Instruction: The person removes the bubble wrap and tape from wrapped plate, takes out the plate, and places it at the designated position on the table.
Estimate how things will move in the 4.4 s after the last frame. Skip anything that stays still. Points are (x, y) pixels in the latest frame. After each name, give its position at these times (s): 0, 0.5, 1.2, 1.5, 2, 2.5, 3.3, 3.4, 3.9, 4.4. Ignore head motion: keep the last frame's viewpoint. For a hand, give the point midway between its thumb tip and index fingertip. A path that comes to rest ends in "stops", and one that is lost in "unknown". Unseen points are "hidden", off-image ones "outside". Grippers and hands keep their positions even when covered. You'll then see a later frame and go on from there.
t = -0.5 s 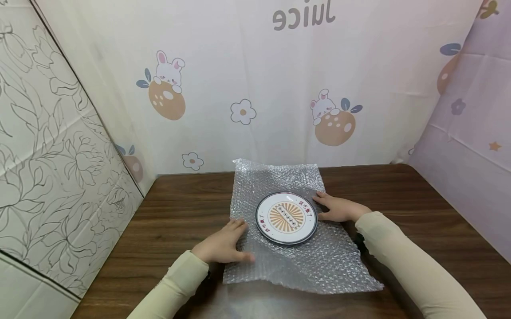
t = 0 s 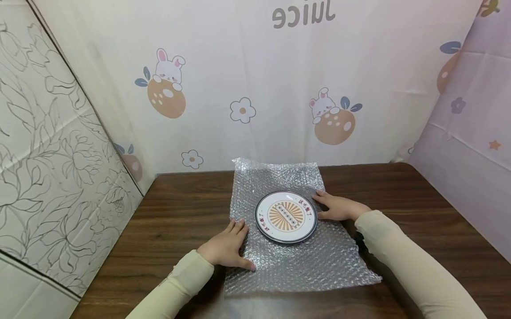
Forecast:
left hand: (259, 247) (259, 242) (261, 218) (263, 223) unknown

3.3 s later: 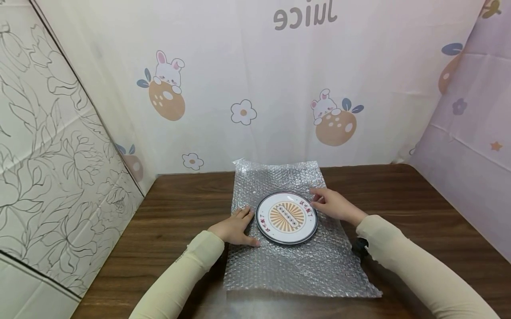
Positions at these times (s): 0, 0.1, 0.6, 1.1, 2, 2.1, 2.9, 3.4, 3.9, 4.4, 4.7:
white plate with orange sunburst pattern: (287, 218) (287, 218) (287, 218) (287, 217) (287, 216) (288, 215) (298, 203) (314, 197) (335, 192) (357, 195) (369, 199)
right hand: (319, 198) (318, 200) (318, 205) (318, 205) (318, 202) (318, 201) (331, 189) (348, 184) (370, 181) (393, 185) (405, 188)

